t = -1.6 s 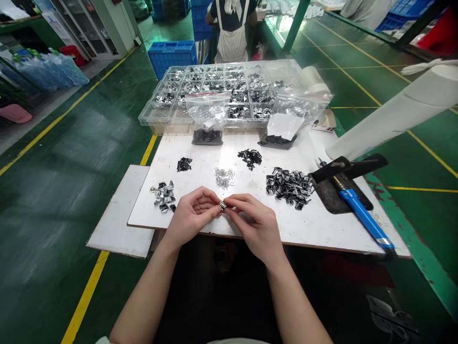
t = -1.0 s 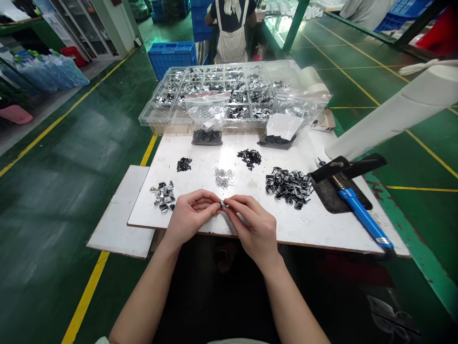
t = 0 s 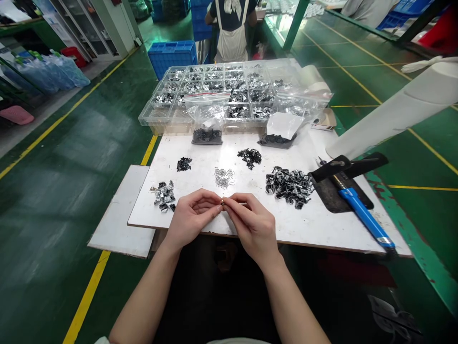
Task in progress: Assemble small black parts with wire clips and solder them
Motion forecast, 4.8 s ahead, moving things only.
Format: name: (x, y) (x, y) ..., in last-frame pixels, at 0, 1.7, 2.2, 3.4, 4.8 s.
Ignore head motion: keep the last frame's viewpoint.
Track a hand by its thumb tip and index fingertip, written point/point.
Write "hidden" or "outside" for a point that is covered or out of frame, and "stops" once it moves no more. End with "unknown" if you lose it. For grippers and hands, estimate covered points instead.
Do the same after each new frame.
blue-handled soldering iron: (356, 202) (343, 240) (286, 230) (281, 222) (282, 221)
right hand: (232, 209)/(219, 198) (349, 263)/(354, 244) (287, 239)/(287, 213) (283, 233)/(285, 212) (287, 229)/(291, 213)

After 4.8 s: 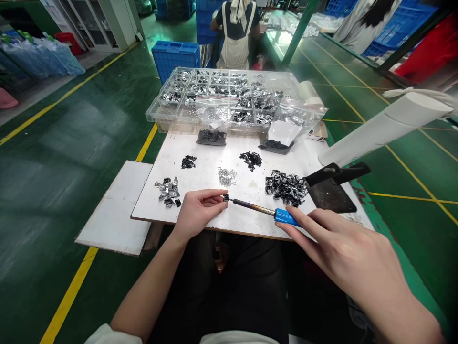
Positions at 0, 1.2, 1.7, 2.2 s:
blue-handled soldering iron: (284, 217) (279, 225) (277, 227) (389, 245)
right hand: (288, 224)/(291, 210) (280, 235)/(289, 226) (280, 237)/(287, 225) (385, 248)/(391, 242)

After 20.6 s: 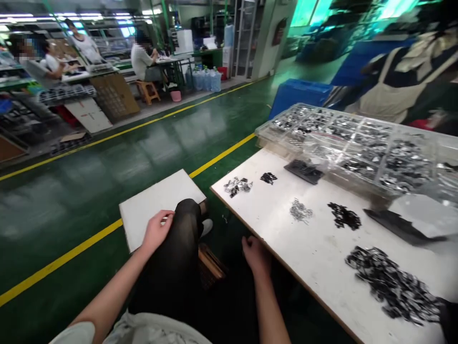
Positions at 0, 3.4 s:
left hand: (173, 217)/(176, 217) (194, 187)/(191, 190)
right hand: (246, 238)/(245, 245) (237, 312)/(234, 299)

